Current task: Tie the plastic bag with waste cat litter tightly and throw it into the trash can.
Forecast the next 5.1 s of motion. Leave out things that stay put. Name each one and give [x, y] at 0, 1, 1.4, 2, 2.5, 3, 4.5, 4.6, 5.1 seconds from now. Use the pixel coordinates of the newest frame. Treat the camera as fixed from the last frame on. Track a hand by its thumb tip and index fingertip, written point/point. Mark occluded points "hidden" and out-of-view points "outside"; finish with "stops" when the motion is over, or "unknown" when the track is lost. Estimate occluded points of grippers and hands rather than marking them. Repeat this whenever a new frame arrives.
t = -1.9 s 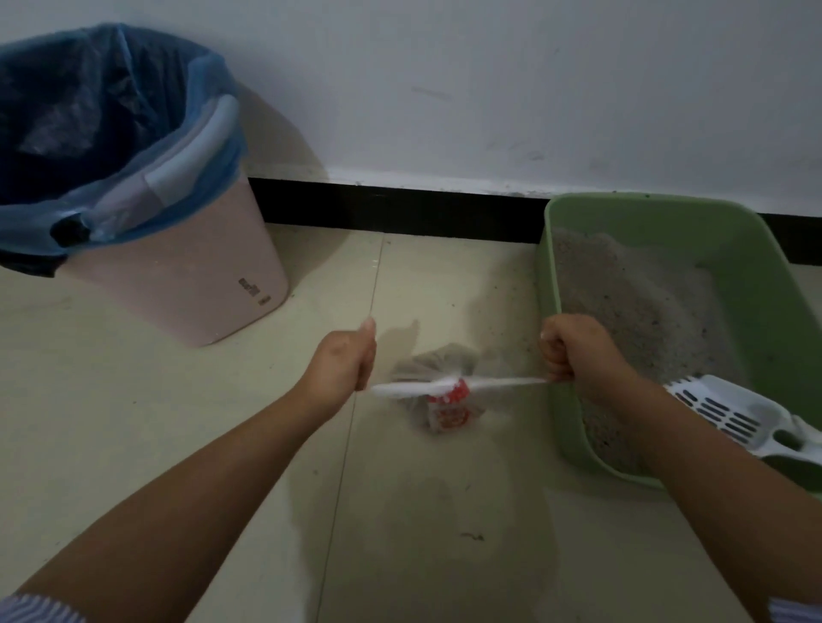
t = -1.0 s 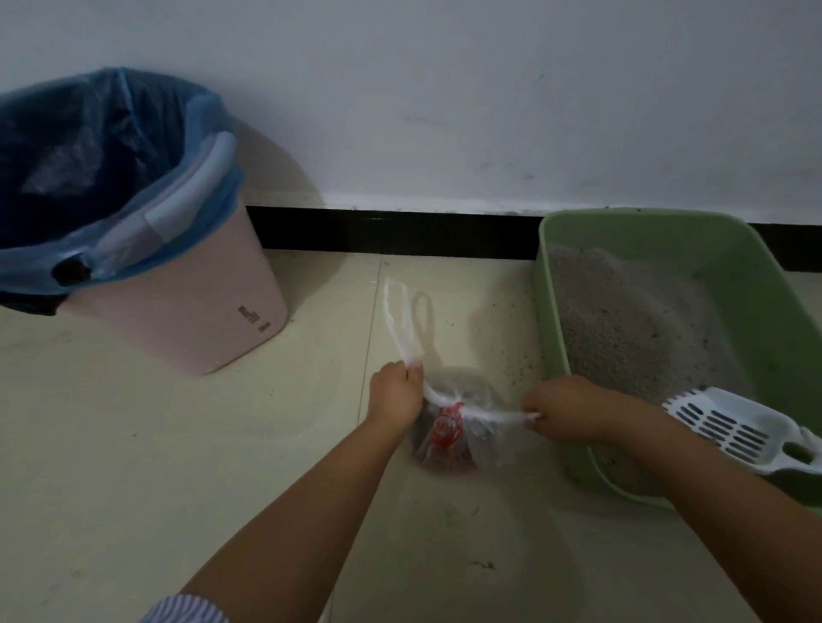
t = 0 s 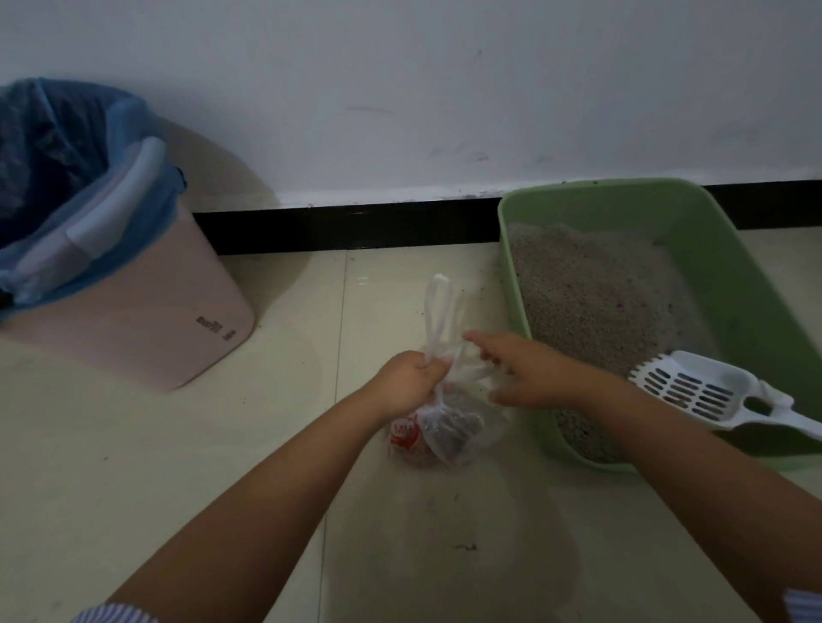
clear plastic bag of waste litter: [443, 417] [419, 420] [420, 421] [418, 426] [421, 431] [411, 441] outside outside outside
left hand: [450, 350]/[450, 389] [406, 401]/[395, 403] [396, 382]/[404, 371] [399, 391]/[401, 383] [399, 382]/[402, 389] [346, 380]/[336, 413] outside outside outside
right hand: [483, 395]/[459, 337] [429, 414]/[427, 407] [440, 413]/[465, 422] [445, 434]/[468, 442] [423, 383]/[410, 377] [439, 432]/[453, 443] outside outside [19, 204]/[78, 209]

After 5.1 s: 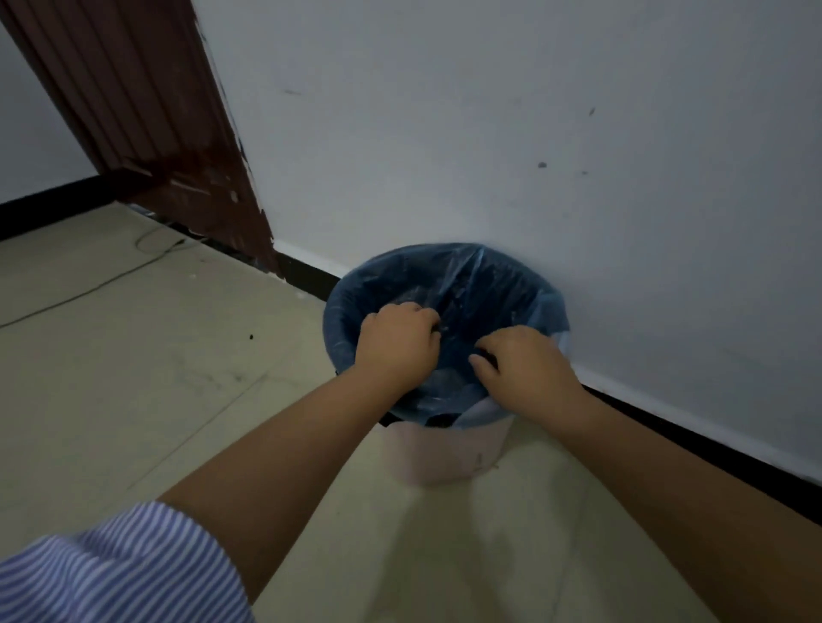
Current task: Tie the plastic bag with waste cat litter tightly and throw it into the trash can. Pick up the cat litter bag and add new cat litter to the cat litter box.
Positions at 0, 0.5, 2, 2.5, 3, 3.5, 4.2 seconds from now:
clear plastic bag of waste litter: [435, 285] [352, 279] hidden hidden hidden hidden hidden
left hand: [436, 322]/[435, 311] [137, 545]/[162, 423] unknown
right hand: [467, 347]/[478, 350] [263, 503]/[332, 380] unknown

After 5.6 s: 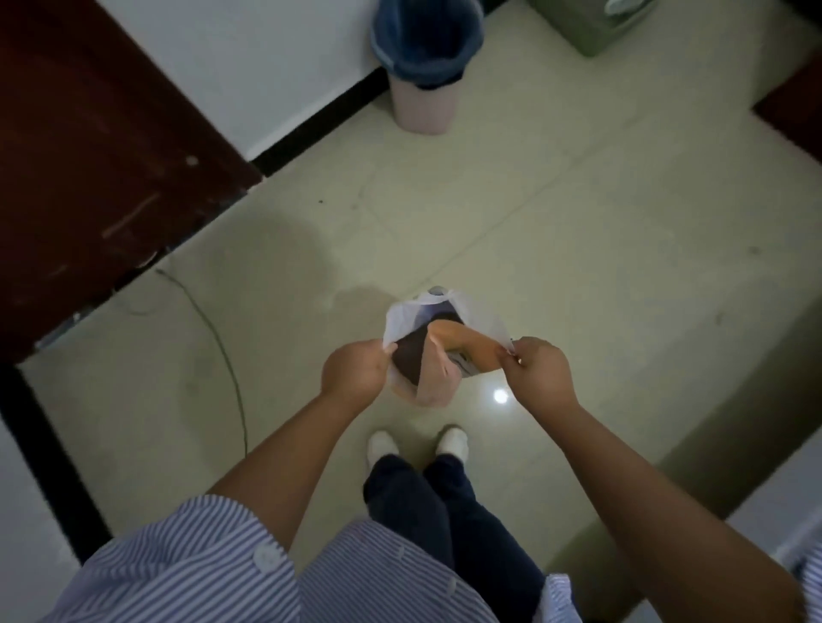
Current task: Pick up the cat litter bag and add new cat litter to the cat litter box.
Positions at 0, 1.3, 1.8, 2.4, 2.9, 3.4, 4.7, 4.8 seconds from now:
orange, white and blue cat litter bag: [441, 344] [688, 44] [667, 50] [670, 44] [669, 46] [706, 17] [680, 44] [682, 46]
left hand: [390, 338]/[381, 352] outside outside [695, 12]/outside outside outside [736, 2]/[737, 15] [736, 8]/[741, 20]
right hand: [501, 343]/[502, 349] outside outside outside outside outside [752, 61]/[738, 73] [732, 68]/[722, 78]

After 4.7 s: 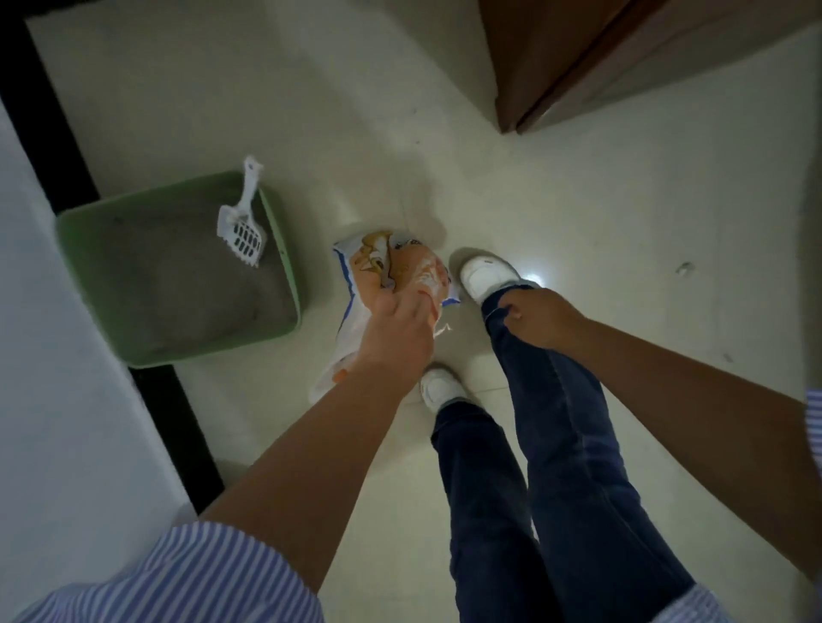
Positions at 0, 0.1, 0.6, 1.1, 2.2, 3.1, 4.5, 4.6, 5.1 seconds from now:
orange, white and blue cat litter bag: [383, 289] [392, 290] [390, 276] [377, 283] [246, 430] [150, 373] [115, 298] [108, 314] [153, 349]
left hand: [414, 334]/[424, 307] [424, 339]/[437, 308] [386, 301]/[380, 290] [373, 307]/[381, 301] [229, 504]/[249, 453] [35, 473]/[36, 434] [70, 346]/[109, 324] [74, 352]/[113, 327] [121, 449]/[144, 424]
right hand: [510, 314]/[502, 306] [495, 328]/[488, 311] [414, 315]/[416, 272] [416, 330]/[414, 299] [417, 360]/[415, 328] [310, 378]/[335, 354] [225, 374]/[261, 366] [217, 376]/[255, 368] [318, 391]/[345, 376]

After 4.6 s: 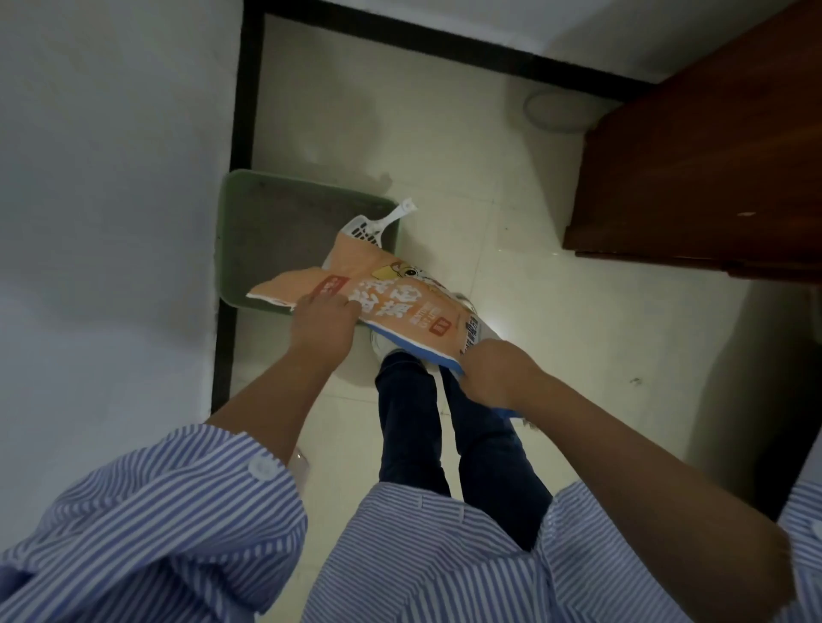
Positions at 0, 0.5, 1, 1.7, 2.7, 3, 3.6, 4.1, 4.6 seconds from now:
orange, white and blue cat litter bag: [385, 302] [406, 333] [382, 330] [371, 310] [397, 322] [419, 325] [391, 314] [392, 301] [429, 316]
left hand: [344, 313]/[357, 303] [381, 384]/[414, 377] [352, 382]/[389, 372] [318, 347]/[333, 342] [355, 381]/[377, 361] [374, 383]/[398, 363] [332, 365]/[357, 346] [344, 314]/[363, 303] [367, 347]/[393, 335]
right hand: [465, 366]/[469, 366] [499, 391]/[500, 386] [513, 356]/[510, 347] [477, 410]/[473, 395] [511, 450]/[510, 430] [532, 465]/[532, 440] [480, 406]/[485, 396] [473, 392]/[472, 382] [511, 407]/[506, 397]

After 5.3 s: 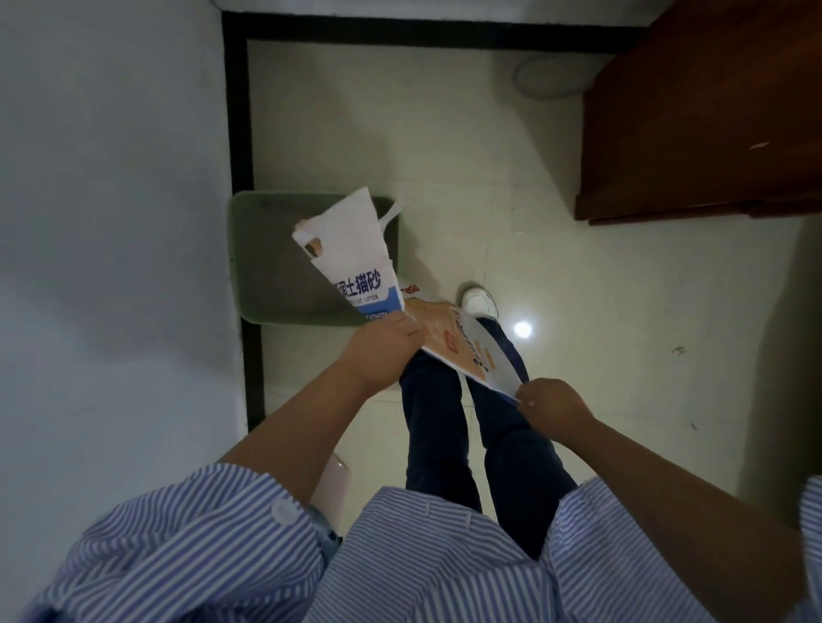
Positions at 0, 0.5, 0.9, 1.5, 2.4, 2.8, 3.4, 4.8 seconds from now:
orange, white and blue cat litter bag: [411, 311] [374, 293] [373, 319] [361, 319] [395, 357] [396, 553] outside outside
left hand: [397, 356]/[417, 336] [315, 368]/[346, 347] [356, 393]/[375, 374] [321, 340]/[301, 288] [404, 380]/[395, 373] [400, 577]/[382, 535] outside outside
right hand: [517, 399]/[521, 390] [376, 204]/[381, 220] [308, 225]/[310, 232] [396, 321]/[404, 337] [482, 346]/[470, 337] [461, 485]/[434, 486] outside outside

